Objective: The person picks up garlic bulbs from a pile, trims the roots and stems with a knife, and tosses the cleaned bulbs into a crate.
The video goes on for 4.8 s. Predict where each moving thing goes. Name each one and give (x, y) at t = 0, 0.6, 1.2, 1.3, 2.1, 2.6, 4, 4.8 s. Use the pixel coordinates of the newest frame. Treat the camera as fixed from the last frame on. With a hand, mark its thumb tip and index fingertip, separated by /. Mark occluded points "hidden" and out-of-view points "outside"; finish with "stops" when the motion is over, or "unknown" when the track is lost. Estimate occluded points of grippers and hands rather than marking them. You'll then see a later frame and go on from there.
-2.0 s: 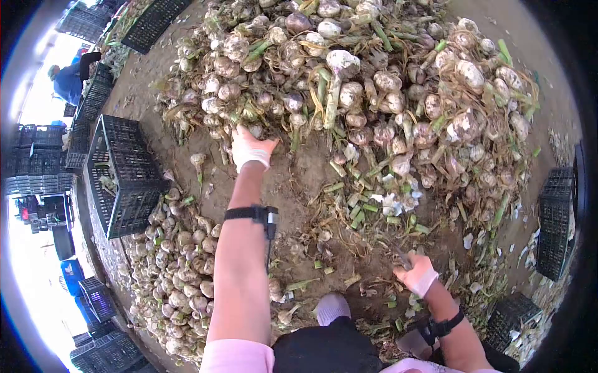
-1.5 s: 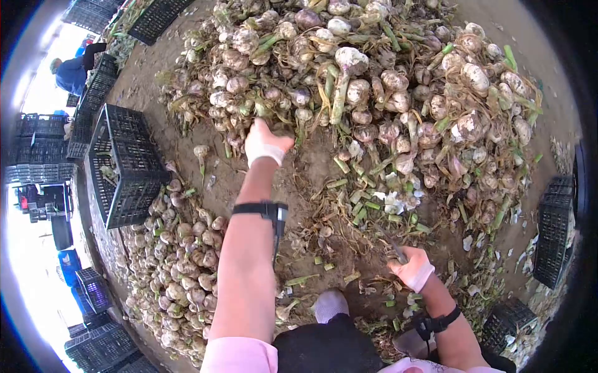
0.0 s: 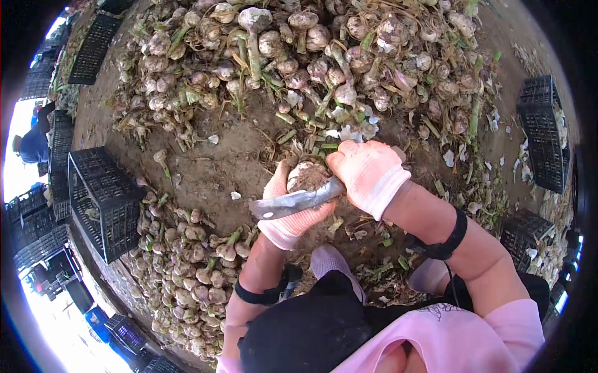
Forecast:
steel knife: (299, 200) (392, 161) (384, 162) (381, 154) (372, 184) (348, 145) (349, 146) (352, 150)
large muddy garlic bulb: (306, 178) (308, 199) (248, 180) hidden hidden hidden hidden hidden
garlic bulb with curved green stem: hidden hidden hidden hidden (219, 106) (262, 206) (240, 208) (72, 218)
left hand: (317, 192)/(317, 164) (323, 229)/(322, 176) (263, 231)/(268, 206) (207, 249)/(192, 233) (221, 137)/(217, 135) (223, 200)/(200, 195) (221, 212)/(230, 197) (92, 225)/(97, 202)
right hand: (340, 172)/(339, 167) (391, 167)/(388, 162) (380, 179)/(383, 174) (377, 176)/(380, 171) (365, 190)/(369, 183) (348, 171)/(354, 167) stops

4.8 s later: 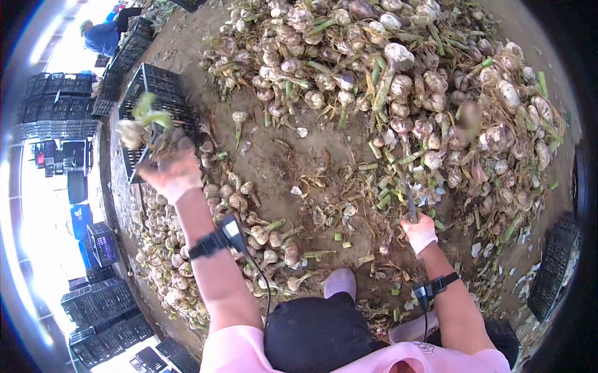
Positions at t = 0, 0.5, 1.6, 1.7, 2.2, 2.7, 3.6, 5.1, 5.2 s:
garlic bulb with dry leaves: hidden hidden hidden hidden (298, 119) (298, 119) (307, 139) hidden hidden
left hand: (151, 151)/(166, 131) (244, 113)/(229, 119) (340, 131)/(330, 112) (336, 148)/(329, 131) (289, 66)/(267, 63) (359, 154)/(344, 140) (317, 148)/(308, 133) (279, 146)/(271, 131) (353, 184)/(343, 161)

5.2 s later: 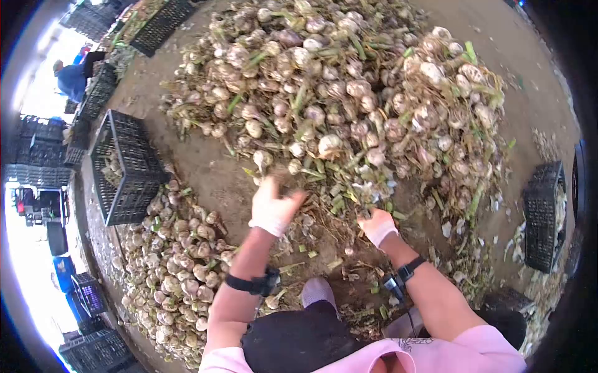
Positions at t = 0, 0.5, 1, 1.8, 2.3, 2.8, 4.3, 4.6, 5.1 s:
steel knife: (363, 213) (343, 185) (443, 245) (400, 218) (360, 220) (324, 231) (377, 244) (370, 218) (305, 244)
large white garlic bulb: (330, 145) (330, 145) (330, 145) (357, 215) (317, 220) (320, 219) (315, 211) (307, 216) (319, 225)
left hand: (297, 191)/(286, 172) (337, 218)/(327, 189) (388, 247)/(397, 228) (348, 229)/(355, 198) (333, 254)/(319, 200) (329, 242)/(328, 210) (289, 192)/(323, 191) (319, 248)/(304, 198) (339, 258)/(322, 210)
right hand: (358, 220)/(367, 215) (347, 196)/(348, 186) (438, 251)/(442, 244) (391, 230)/(397, 223) (390, 231)/(392, 223) (353, 237)/(359, 225) (380, 258)/(387, 228) (383, 235)/(383, 219) (347, 229)/(349, 223)

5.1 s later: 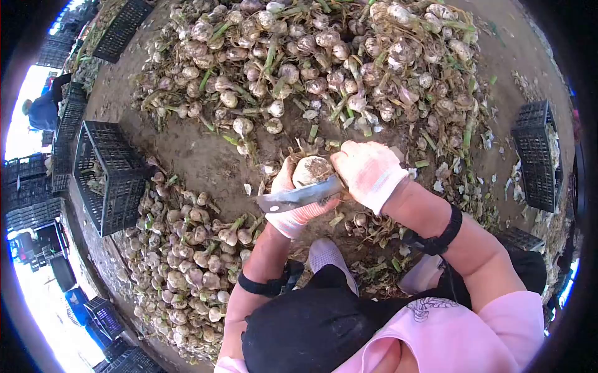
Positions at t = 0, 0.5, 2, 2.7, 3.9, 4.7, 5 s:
steel knife: (301, 196) (322, 146) (363, 186) (301, 203) (348, 183) (374, 167) (364, 190)
large white garlic bulb: (312, 173) (342, 210) hidden hidden hidden hidden hidden
brownish garlic bulb: hidden hidden (297, 174) (294, 186) (328, 198) hidden hidden
small garlic bulb: hidden hidden hidden hidden (299, 172) (226, 174) (205, 175)
left hand: (340, 202)/(312, 156) (340, 244)/(348, 184) (248, 189)/(223, 183) (301, 185)/(294, 170) (332, 224)/(346, 209) (304, 187)/(292, 170) (211, 177)/(204, 171)
right hand: (342, 170)/(343, 165) (362, 148)/(363, 147) (360, 193)/(359, 188) (340, 191)/(339, 186) (351, 191)/(350, 189) (373, 188)/(376, 178) (362, 198)/(370, 186)

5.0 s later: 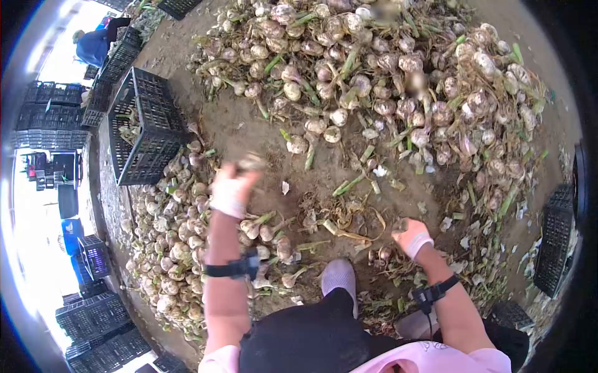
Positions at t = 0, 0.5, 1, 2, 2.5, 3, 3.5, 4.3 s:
steel knife: (398, 225) (397, 222) (402, 215) (360, 215) (435, 202) (410, 212) (419, 198) (340, 194)
garlic bulb with thick stem: (316, 126) (316, 126) (325, 125) (377, 205) (383, 237) (388, 223) hidden hidden
left hand: (255, 167)/(250, 158) (327, 137)/(300, 129) (339, 133)/(310, 131) (367, 188)/(387, 198) (384, 264)/(391, 220) (379, 250)/(389, 244) (177, 233)/(146, 216) (270, 191)/(331, 174)
right hand: (394, 233)/(404, 222) (392, 231)/(403, 225) (395, 234)/(405, 222) (401, 220)/(401, 208) (436, 217)/(439, 209) (414, 224)/(416, 216) (410, 222)/(411, 216) (363, 207)/(366, 201)

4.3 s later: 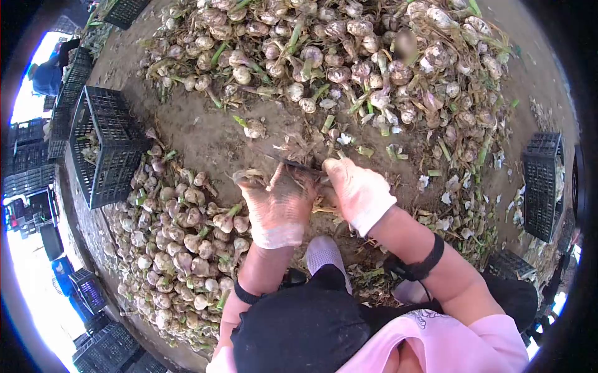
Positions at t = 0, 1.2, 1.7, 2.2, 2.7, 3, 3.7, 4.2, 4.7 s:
steel knife: (304, 168) (314, 185) (343, 151) (374, 151) (353, 165) (354, 159) (364, 158) (372, 158) (320, 183)
garlic bulb with short green stem: (254, 129) (254, 129) (254, 129) (252, 126) (282, 161) (295, 171) hidden hidden hidden
round pale garlic bulb: (294, 91) (294, 91) (294, 91) (294, 91) (294, 91) (294, 91) (294, 91) (304, 132) (333, 164)
left hand: (228, 177)/(289, 148) (290, 176)/(303, 146) (266, 167)/(266, 162) (245, 139)/(247, 119) (297, 177)/(286, 149) (313, 188)/(296, 151) (220, 131)/(206, 120) (315, 142)/(300, 126) (357, 186)/(336, 150)
right hand: (329, 177)/(333, 170) (340, 222)/(339, 208) (361, 202)/(360, 185) (379, 183)/(387, 164) (375, 180)/(373, 168) (371, 181)/(371, 168) (370, 179)/(371, 166) (390, 176)/(391, 165) (360, 179)/(362, 166)

